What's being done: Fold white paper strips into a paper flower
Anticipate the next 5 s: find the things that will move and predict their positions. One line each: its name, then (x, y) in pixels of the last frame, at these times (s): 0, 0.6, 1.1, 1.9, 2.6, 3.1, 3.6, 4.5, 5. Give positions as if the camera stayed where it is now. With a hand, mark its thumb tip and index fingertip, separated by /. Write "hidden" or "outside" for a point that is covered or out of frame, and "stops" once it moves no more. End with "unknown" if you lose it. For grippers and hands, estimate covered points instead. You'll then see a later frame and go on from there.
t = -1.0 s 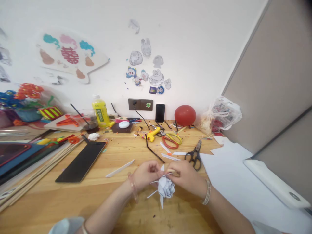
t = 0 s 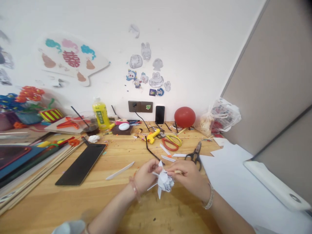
white paper flower: (165, 181) (165, 178) (164, 179) (165, 177) (165, 178) (166, 185) (160, 181) (163, 174) (165, 174)
short wooden stick: (177, 172) (181, 174) (180, 178) (179, 184) hidden hidden hidden (165, 168) (167, 165)
left hand: (167, 167)/(161, 170) (165, 163)/(160, 168) (165, 165)/(161, 169) (162, 164)/(161, 168) (166, 165)/(162, 168) (166, 171)/(164, 171) (159, 162)/(158, 164) (162, 178)/(162, 174) (163, 176)/(166, 174)
right hand: (167, 171)/(165, 176) (173, 177)/(166, 170) (173, 176)/(165, 173) (173, 172)/(168, 170) (172, 175)/(169, 167) (170, 177)/(166, 177) (166, 174)/(160, 173) (166, 168)/(167, 171) (166, 168)/(168, 169)

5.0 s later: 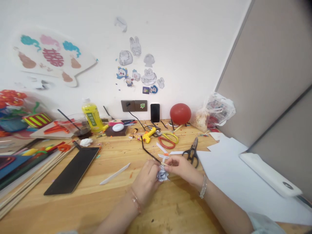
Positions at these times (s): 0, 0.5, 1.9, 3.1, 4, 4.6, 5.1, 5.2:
white paper flower: (162, 174) (161, 172) (161, 186) (161, 186) (161, 188) (161, 190) stops
short wooden stick: (164, 164) (162, 163) (157, 170) (157, 173) (157, 175) (158, 178) stops
left hand: (160, 176)/(164, 174) (160, 175)/(163, 173) (158, 171)/(161, 171) (159, 174)/(154, 172) (160, 173)/(156, 172) (162, 173)/(156, 173) stops
right hand: (163, 167)/(166, 168) (166, 164)/(163, 165) (161, 172)/(159, 174) (161, 174)/(161, 178) (161, 176)/(161, 179) (160, 178)/(160, 182) (160, 182)/(161, 186) (159, 180)/(162, 185)

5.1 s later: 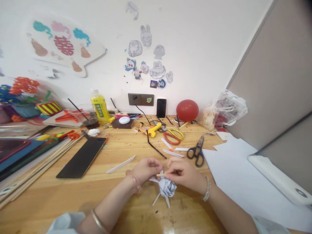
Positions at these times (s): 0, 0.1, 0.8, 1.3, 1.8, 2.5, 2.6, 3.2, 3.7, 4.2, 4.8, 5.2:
white paper flower: (167, 187) (167, 185) (167, 183) (165, 188) (165, 190) (162, 176) (163, 172) (164, 168) (167, 171) (168, 171) (166, 170) (167, 167)
short wooden stick: (162, 175) (163, 174) (162, 171) (162, 183) (162, 184) (171, 178) (173, 168) (183, 162) (182, 156) stops
left hand: (167, 168)/(162, 169) (167, 168)/(162, 168) (170, 172)/(164, 176) (168, 172)/(160, 176) (171, 174)/(165, 174) (166, 162)/(162, 166) (164, 159)/(162, 164) (162, 156)/(165, 158) (166, 161)/(172, 167) (164, 163)/(168, 160) (164, 160)/(161, 161) (163, 159)/(160, 160)
right hand: (164, 176)/(166, 180) (164, 174)/(167, 179) (166, 171)/(165, 176) (165, 182)/(168, 187) (167, 183)/(168, 189) (171, 181)/(167, 179) (174, 164)/(170, 165) (170, 154)/(171, 162) (171, 154)/(173, 161) (171, 159)/(170, 158) (173, 154)/(170, 154) (171, 158)/(170, 157)

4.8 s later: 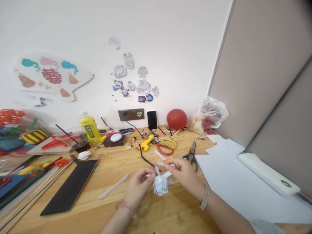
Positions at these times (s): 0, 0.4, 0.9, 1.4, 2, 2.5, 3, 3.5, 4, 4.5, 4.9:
white paper flower: (160, 185) (161, 181) (163, 172) (159, 181) (161, 179) (161, 172) (160, 173) (162, 186) (163, 196) stops
short wooden stick: (175, 165) (176, 168) (181, 166) (176, 171) (177, 176) (176, 181) (175, 183) (174, 169) (171, 172) stops
left hand: (158, 174)/(156, 176) (156, 173)/(154, 174) (153, 169)/(153, 166) unknown
right hand: (165, 167)/(164, 167) (165, 170)/(164, 169) (167, 163)/(169, 163) (163, 173)/(165, 171) (164, 170)/(162, 168) (166, 166)/(165, 166) (164, 169)/(164, 171) (167, 168)/(164, 169) (161, 184)/(161, 180) (161, 182)/(164, 180) (163, 183)/(164, 182)

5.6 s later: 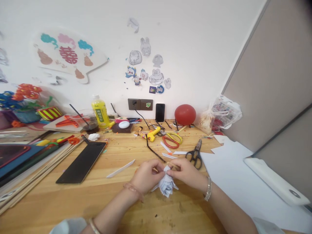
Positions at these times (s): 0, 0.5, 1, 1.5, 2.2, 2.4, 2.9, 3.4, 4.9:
white paper flower: (167, 185) (166, 170) (166, 169) (165, 164) (168, 154) (164, 158) (164, 160) stops
short wooden stick: (175, 165) (180, 158) (178, 164) (186, 167) (173, 168) (170, 168) hidden hidden hidden
left hand: (167, 171)/(165, 172) (172, 174)/(165, 156) (172, 174)/(165, 155) (164, 169)/(165, 158) (163, 170)/(167, 160) (162, 167)/(166, 165) (163, 166)/(165, 167) (162, 163)/(164, 166) (166, 169)/(166, 154)
right hand: (166, 171)/(170, 175) (170, 161)/(171, 165) (172, 162)/(167, 163) (175, 163)/(170, 163) (175, 159)/(171, 161) (172, 165)/(167, 168) (165, 168)/(166, 166) (165, 166)/(167, 167) (168, 162)/(170, 163)

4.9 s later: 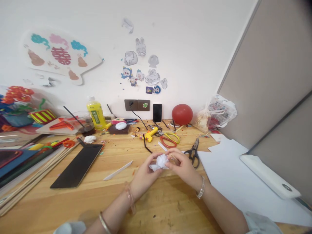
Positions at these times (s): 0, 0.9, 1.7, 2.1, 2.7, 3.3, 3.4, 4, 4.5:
white paper flower: (161, 162) (163, 170) (165, 169) (166, 169) (166, 170) (167, 167) (167, 165) (163, 167) (159, 160)
left hand: (163, 169)/(164, 155) (170, 181)/(167, 160) (169, 177)/(171, 161) (168, 176)/(170, 162) (169, 178)/(171, 161) (166, 174)/(167, 155) (166, 173)/(165, 154) (166, 172)/(164, 160) (161, 166)/(159, 155)
right hand: (166, 163)/(167, 163) (167, 170)/(168, 167) (168, 169)/(167, 163) (167, 175)/(166, 160) (168, 174)/(166, 163) (170, 170)/(166, 159) (170, 170)/(166, 158) (169, 167)/(167, 163) (174, 152)/(171, 152)

